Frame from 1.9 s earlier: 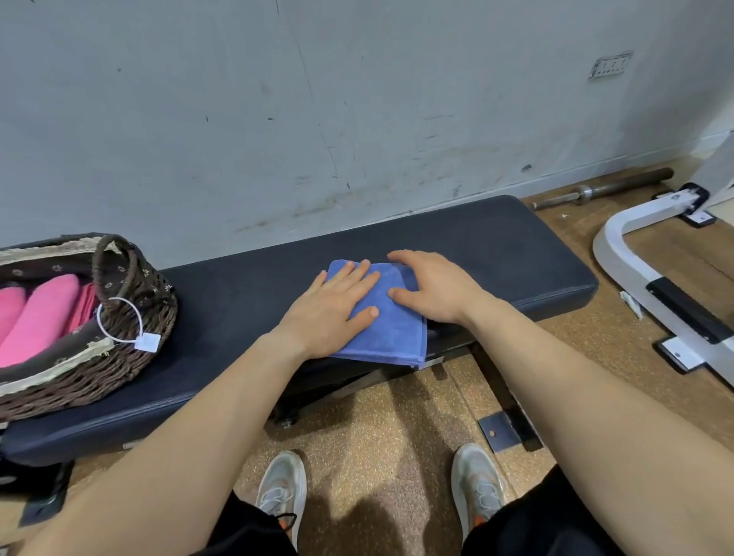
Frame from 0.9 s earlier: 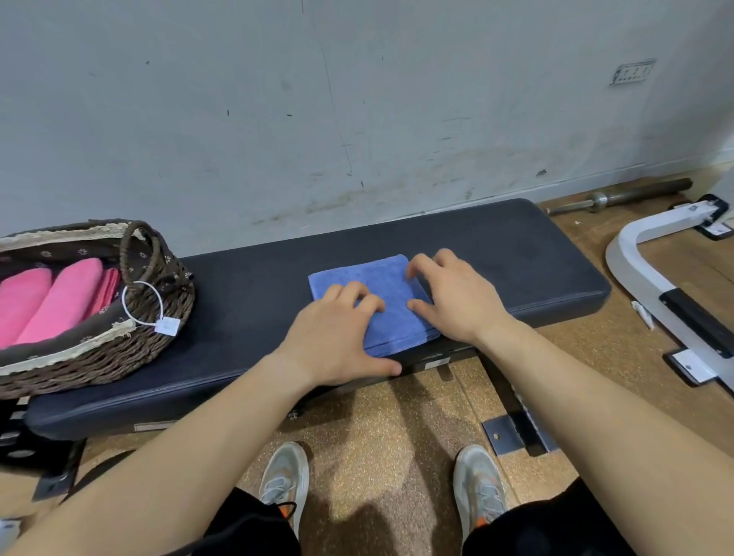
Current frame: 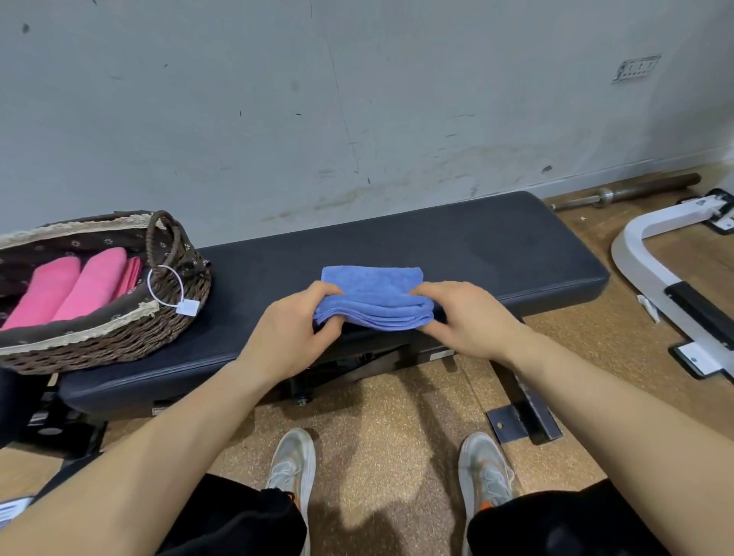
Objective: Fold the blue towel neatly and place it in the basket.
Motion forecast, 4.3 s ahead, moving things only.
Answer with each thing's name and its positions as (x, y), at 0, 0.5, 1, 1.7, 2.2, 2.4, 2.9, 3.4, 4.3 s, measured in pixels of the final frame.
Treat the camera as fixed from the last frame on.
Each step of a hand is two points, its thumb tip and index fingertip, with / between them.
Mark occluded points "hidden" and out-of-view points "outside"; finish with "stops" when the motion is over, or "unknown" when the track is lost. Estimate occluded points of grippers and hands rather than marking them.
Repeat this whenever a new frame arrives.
blue towel: (374, 299) (372, 280) (371, 278) (382, 285) (383, 286) (380, 292) (380, 290) (360, 297) (115, 265)
left hand: (338, 316)/(339, 297) (333, 263)/(327, 267) (343, 259)/(338, 245) (371, 251)/(366, 256) (374, 260)/(373, 244) (374, 260)/(374, 244) (371, 264)/(366, 270) (347, 308)/(331, 271) (96, 279)/(79, 286)
right hand: (412, 318)/(409, 310) (414, 264)/(428, 286) (412, 261)/(395, 240) (378, 315)/(387, 268) (394, 256)/(389, 249) (387, 255)/(390, 239) (381, 281)/(386, 264) (355, 309)/(363, 279) (92, 237)/(76, 213)

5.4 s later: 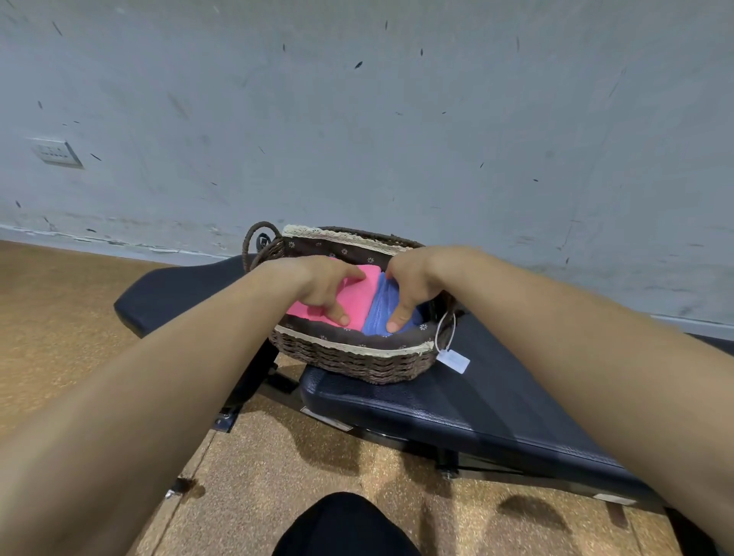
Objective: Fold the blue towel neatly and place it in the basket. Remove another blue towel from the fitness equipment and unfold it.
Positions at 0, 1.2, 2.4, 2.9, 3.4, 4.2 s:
blue towel: (388, 307) (397, 293) stops
left hand: (344, 325)/(361, 271) (398, 280)/(390, 248) (683, 316)/(652, 294) unknown
right hand: (387, 333)/(403, 299) (439, 286)/(448, 259) outside unknown

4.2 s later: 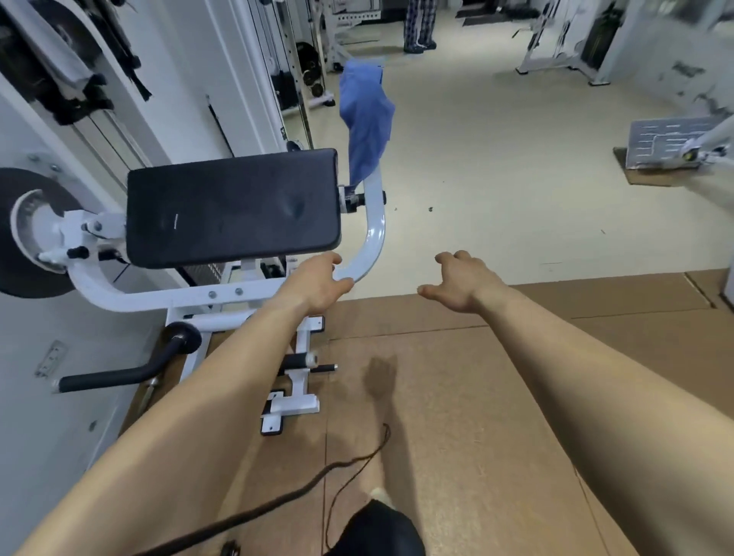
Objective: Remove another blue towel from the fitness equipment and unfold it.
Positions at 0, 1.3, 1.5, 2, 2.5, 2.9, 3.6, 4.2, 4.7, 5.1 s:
blue towel: (366, 117) (361, 113) (355, 108) (343, 142) (376, 308) (398, 479) outside outside outside outside
left hand: (352, 279)/(337, 256) (360, 104)/(354, 105) (350, 90)/(349, 91) (344, 133)/(345, 136) (374, 292)/(374, 300) (360, 506)/(356, 494) outside outside outside outside
right hand: (421, 286)/(441, 259) (374, 98)/(372, 85) (379, 91)/(376, 83) (355, 113)/(350, 121) (371, 262)/(374, 266) (365, 459)/(375, 436) outside outside outside outside

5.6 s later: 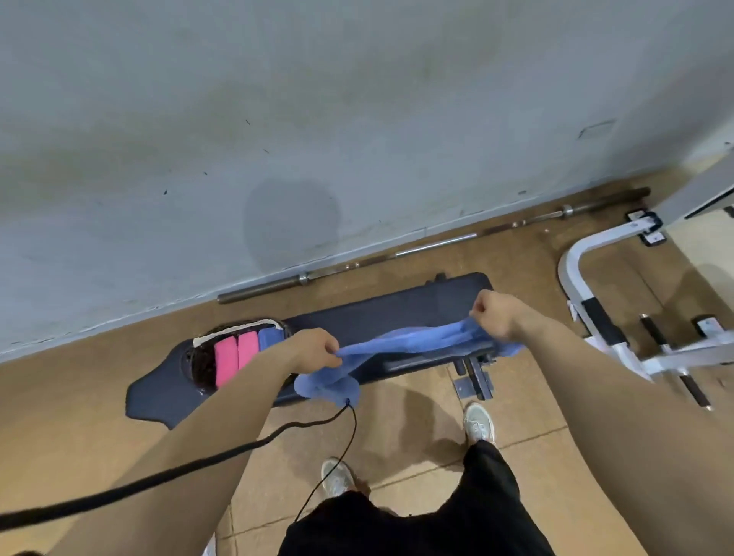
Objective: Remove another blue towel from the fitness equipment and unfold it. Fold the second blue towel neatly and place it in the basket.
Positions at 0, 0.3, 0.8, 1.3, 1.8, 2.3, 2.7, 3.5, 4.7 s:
blue towel: (401, 343) (402, 383) (399, 337) (401, 338) (393, 353) (397, 337) (390, 342) (394, 337) (410, 354)
left hand: (333, 363)/(322, 364) (332, 383)/(320, 386) (366, 304)/(360, 307) (372, 299)/(365, 297) (359, 358)/(348, 338) (345, 327)/(329, 316) (348, 339)/(326, 325) (455, 305)/(463, 304) (471, 306)/(478, 307)
right hand: (476, 310)/(481, 319) (490, 333)/(496, 342) (439, 289)/(445, 294) (436, 282)/(439, 274) (403, 337)/(407, 324) (374, 340)/(377, 321) (374, 344)/(377, 323) (465, 327)/(467, 327) (486, 335)/(483, 335)

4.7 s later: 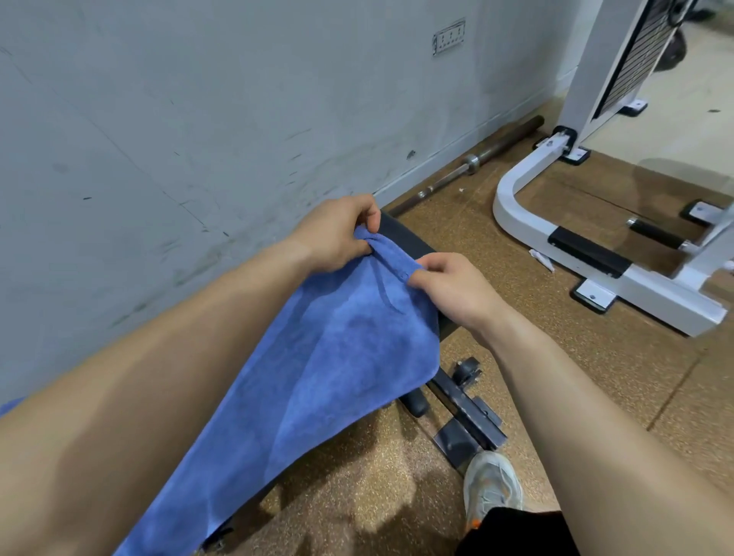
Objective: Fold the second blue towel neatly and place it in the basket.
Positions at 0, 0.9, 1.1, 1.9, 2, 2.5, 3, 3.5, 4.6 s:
blue towel: (258, 407) (299, 365) (281, 371) (242, 389) (233, 393) (242, 388) (216, 400) (244, 383) (361, 327)
left hand: (363, 244)/(372, 232) (376, 206)/(390, 192) (359, 227)/(366, 201) (92, 496)/(64, 464) (70, 487)/(74, 461) outside/(14, 399) outside outside/(17, 358) (358, 174)/(358, 178)
right hand: (413, 282)/(411, 290) (485, 277)/(482, 268) (442, 271)/(453, 254) (81, 497)/(71, 434) (87, 505)/(75, 440) (92, 508)/(91, 444) outside (110, 500)/(79, 499) (488, 269)/(487, 275)

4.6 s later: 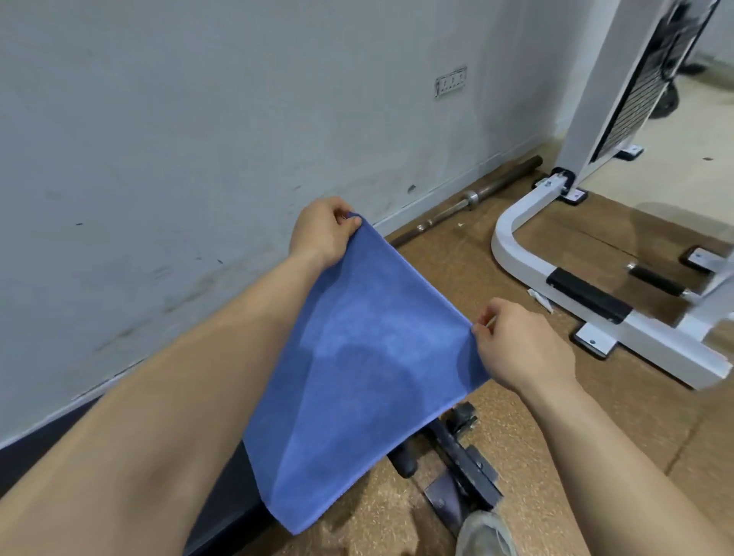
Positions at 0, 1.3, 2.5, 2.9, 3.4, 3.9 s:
blue towel: (350, 373) (299, 430) (278, 449) outside (168, 493) (177, 422)
left hand: (354, 216)/(354, 220) (243, 378)/(240, 375) (117, 508)/(108, 494) outside outside outside
right hand: (484, 323)/(482, 329) (255, 375)/(251, 368) (320, 347)/(323, 354) (274, 380)/(275, 405) (260, 343)/(260, 350) (231, 269)/(231, 275)

